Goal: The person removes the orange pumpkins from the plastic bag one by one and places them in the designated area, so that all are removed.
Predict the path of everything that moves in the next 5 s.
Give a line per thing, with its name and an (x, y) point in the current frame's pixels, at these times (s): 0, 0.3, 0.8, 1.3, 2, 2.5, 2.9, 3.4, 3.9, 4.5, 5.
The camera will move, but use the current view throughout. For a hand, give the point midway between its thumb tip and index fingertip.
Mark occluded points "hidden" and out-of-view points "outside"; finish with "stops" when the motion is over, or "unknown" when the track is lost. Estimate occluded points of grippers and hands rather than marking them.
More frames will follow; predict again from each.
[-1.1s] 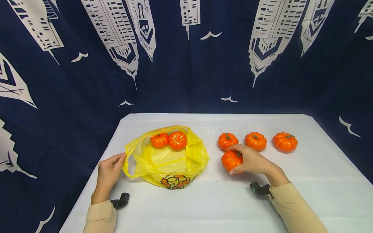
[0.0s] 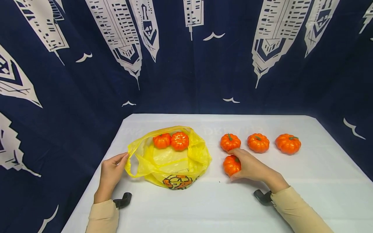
right hand: (232, 166) (233, 164) (221, 147) (202, 140) (190, 133) (187, 133) (185, 133) (185, 134) (186, 135) (186, 138) (186, 140)

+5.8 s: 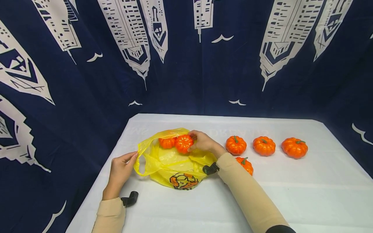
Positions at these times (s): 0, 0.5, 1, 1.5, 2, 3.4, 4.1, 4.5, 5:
small orange pumpkin: (185, 144) (185, 144) (183, 142) (183, 142) (187, 142) (209, 143) (224, 143) (232, 143) (242, 145)
right hand: (191, 143) (192, 143) (191, 141) (192, 140) (195, 140) (219, 142) (233, 141) (242, 140) (251, 140)

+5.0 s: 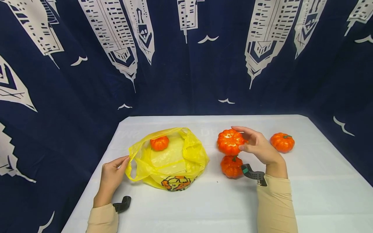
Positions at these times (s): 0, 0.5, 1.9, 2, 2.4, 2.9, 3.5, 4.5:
small orange pumpkin: (231, 142) (237, 143) (251, 146) (251, 146) (254, 148) (256, 151) (261, 157) (259, 162)
right hand: (239, 137) (245, 138) (256, 139) (256, 139) (257, 141) (257, 146) (259, 152) (253, 162)

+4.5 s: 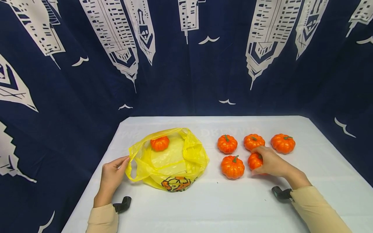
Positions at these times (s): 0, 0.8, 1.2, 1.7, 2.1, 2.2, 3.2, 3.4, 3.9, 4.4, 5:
right hand: (254, 163) (254, 164) (255, 158) (239, 143) (219, 139) (212, 138) (173, 145) (171, 144) (169, 140) stops

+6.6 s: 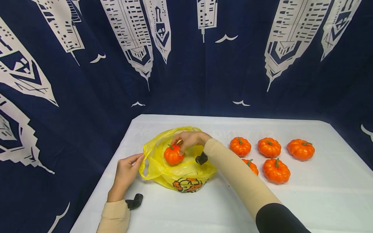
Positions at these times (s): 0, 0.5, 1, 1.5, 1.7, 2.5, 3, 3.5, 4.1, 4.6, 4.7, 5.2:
small orange pumpkin: (174, 155) (176, 155) (184, 158) (193, 161) (199, 160) (223, 159) (240, 158) (263, 160) (293, 163) (314, 168) (316, 169) (317, 173)
right hand: (180, 151) (182, 150) (189, 153) (198, 155) (205, 155) (231, 156) (247, 153) (272, 156) (305, 159) (327, 166) (330, 167) (331, 172)

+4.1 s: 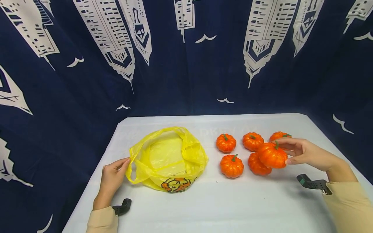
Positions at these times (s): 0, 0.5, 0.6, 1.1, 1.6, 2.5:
small orange pumpkin: (272, 155) (292, 158) (293, 159) (295, 163) (293, 165) hidden
right hand: (283, 151) (303, 155) (306, 156) (307, 160) (301, 164) unknown

